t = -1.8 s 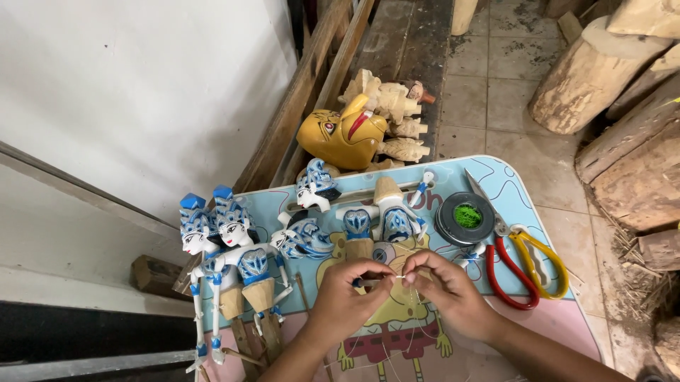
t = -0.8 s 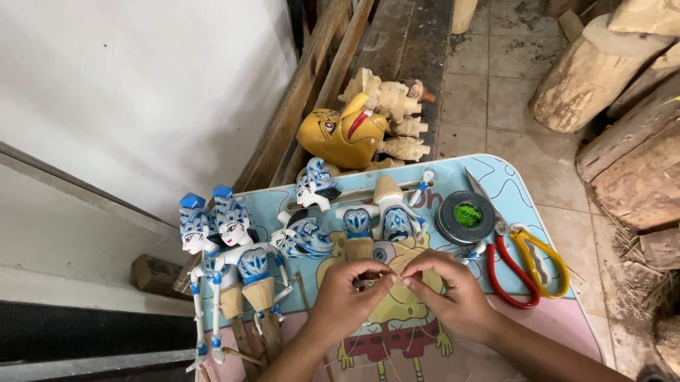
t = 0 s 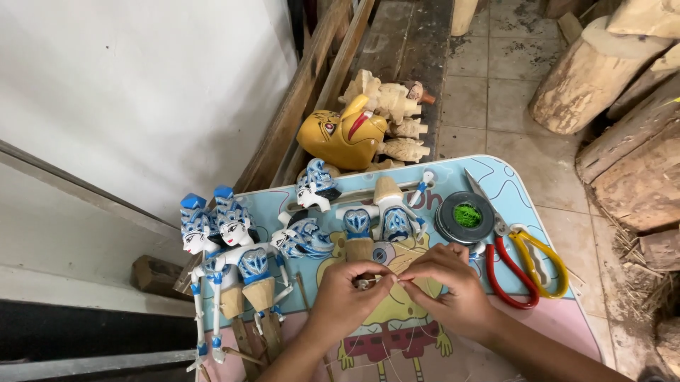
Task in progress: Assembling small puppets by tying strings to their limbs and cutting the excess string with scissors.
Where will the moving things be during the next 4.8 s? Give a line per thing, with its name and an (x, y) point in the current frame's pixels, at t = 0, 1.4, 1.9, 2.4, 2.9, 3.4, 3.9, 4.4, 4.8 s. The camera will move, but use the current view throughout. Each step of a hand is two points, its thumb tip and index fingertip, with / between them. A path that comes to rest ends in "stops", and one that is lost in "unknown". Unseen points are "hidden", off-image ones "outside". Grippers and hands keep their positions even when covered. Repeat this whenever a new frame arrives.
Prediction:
left hand: (395, 279)/(400, 273) (394, 278)/(399, 270) (393, 275)/(397, 266) (395, 276)/(400, 269) (397, 278)/(401, 269) (399, 282)/(402, 272) (398, 282)/(401, 274) (401, 282)/(383, 255) (403, 283)/(397, 277)

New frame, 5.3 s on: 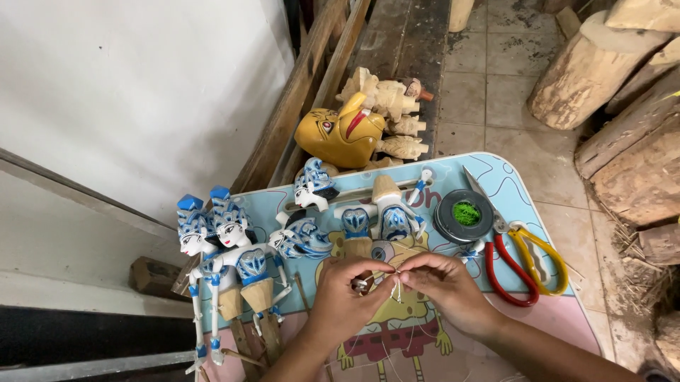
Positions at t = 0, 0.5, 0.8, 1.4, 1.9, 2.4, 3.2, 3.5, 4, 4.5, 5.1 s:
white and blue puppet arm: (361, 285) (363, 287) (364, 287) (364, 288) (365, 287) (364, 289) (364, 287) (362, 283) (368, 285) (365, 279) (381, 280)
thin white string: (397, 283) (396, 279) (400, 283) (397, 285) (395, 284) (398, 278) (405, 266) (404, 258) (397, 277) (398, 270) (399, 261)
left hand: (401, 278)/(398, 268) (397, 283)/(394, 282) (397, 284)/(394, 279) (396, 285)/(393, 282) (394, 287)/(392, 282) (392, 287)/(392, 282) (398, 287)/(386, 257) (393, 273)/(392, 266) (398, 279)/(399, 281) (393, 273)/(394, 272) (387, 273)/(390, 269)
right hand: (403, 280)/(396, 272) (400, 286)/(393, 272) (402, 280)/(395, 272) (402, 282)/(395, 278) (400, 285)/(391, 268) (406, 279)/(401, 278) (425, 262)/(420, 263) (434, 247)/(428, 246) (400, 293)/(401, 250) (413, 269)/(404, 267) (418, 263)/(411, 258)

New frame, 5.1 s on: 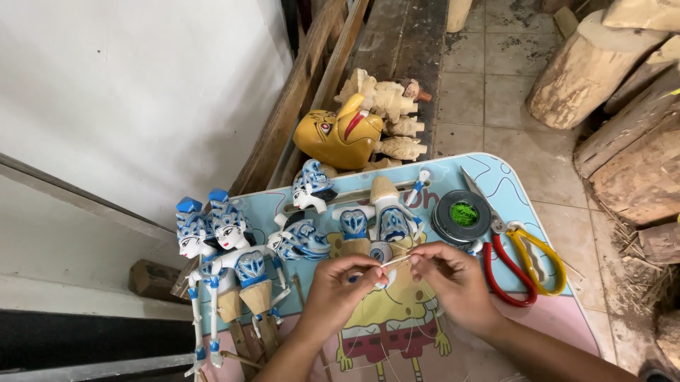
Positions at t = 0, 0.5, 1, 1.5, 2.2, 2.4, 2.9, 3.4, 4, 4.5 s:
white and blue puppet arm: (377, 280) (384, 292) (377, 303) (388, 299) (384, 292) hidden hidden hidden (367, 279) (392, 301)
thin white string: (395, 261) (401, 259) (391, 277) (393, 270) (398, 270) (399, 272) (397, 270) (397, 272) stops
left hand: (384, 273)/(387, 269) (386, 271)/(389, 268) (393, 281)/(394, 273) (395, 280)/(398, 269) (397, 281)/(397, 273) (397, 282)/(399, 273) (396, 280)/(399, 275) (400, 286)/(399, 278) (400, 287)/(394, 265) (400, 284)/(397, 273)
right hand: (415, 263)/(407, 258) (427, 255)/(418, 258) (397, 290)/(393, 276) (398, 284)/(397, 274) (402, 279)/(418, 261) (401, 280)/(401, 268) (402, 280)/(398, 269) (406, 281)/(399, 280) stops

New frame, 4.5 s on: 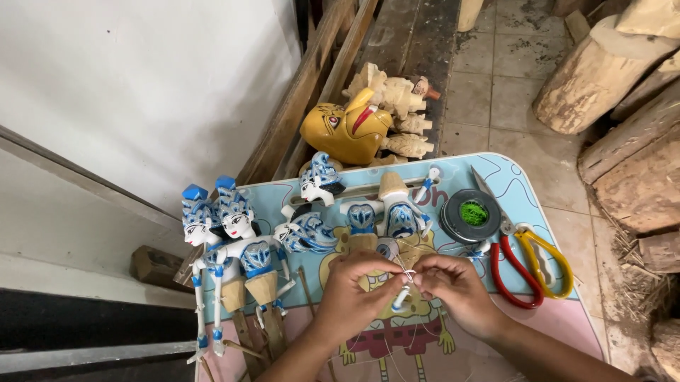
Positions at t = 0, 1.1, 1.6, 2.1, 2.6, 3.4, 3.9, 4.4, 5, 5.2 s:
white and blue puppet arm: (401, 298) (402, 299) (403, 304) (401, 304) (401, 302) (402, 305) (409, 290) stops
right hand: (415, 279)/(408, 276) (414, 277)/(408, 279) (412, 279)/(406, 283) (412, 281)/(405, 266) (408, 277)/(404, 271) (412, 274)/(405, 271) (425, 271)/(442, 239) (411, 278)/(414, 264) (411, 279)/(414, 268) (414, 280)/(414, 270)

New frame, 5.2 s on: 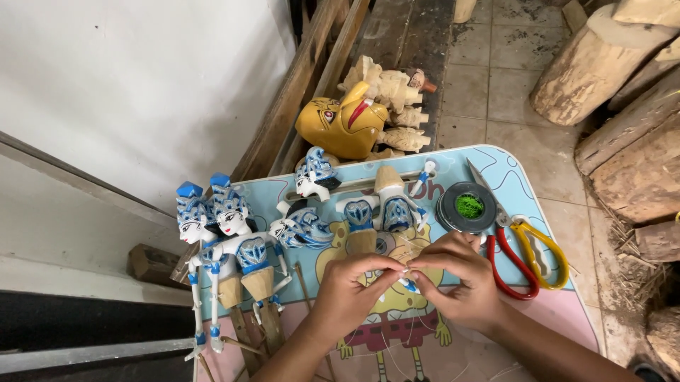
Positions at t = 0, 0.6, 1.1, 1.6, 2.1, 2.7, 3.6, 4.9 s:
white and blue puppet arm: (408, 284) (409, 290) (405, 289) (408, 291) (410, 291) (408, 290) (404, 295) (379, 318)

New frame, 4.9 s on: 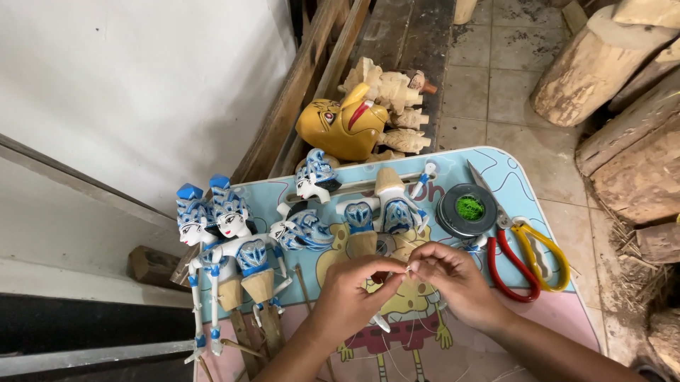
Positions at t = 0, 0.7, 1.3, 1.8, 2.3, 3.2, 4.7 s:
white and blue puppet arm: (379, 320) (389, 294) (397, 273) (396, 279) (395, 284) (390, 312) (375, 306)
thin white string: (408, 268) (398, 271) (399, 275) (403, 273) (400, 265) (403, 270) (393, 271)
left hand: (404, 279)/(407, 266) (393, 269)/(394, 264) (393, 277)/(380, 234) (400, 276)/(396, 272) (396, 269)/(388, 258) (401, 280)/(392, 262) (394, 273)/(397, 273)
right hand: (414, 266)/(406, 270) (408, 275)/(401, 278) (408, 274)/(402, 279) (410, 269)/(403, 274) (409, 270)/(402, 272) (390, 294)/(383, 282) (400, 281)/(397, 271)

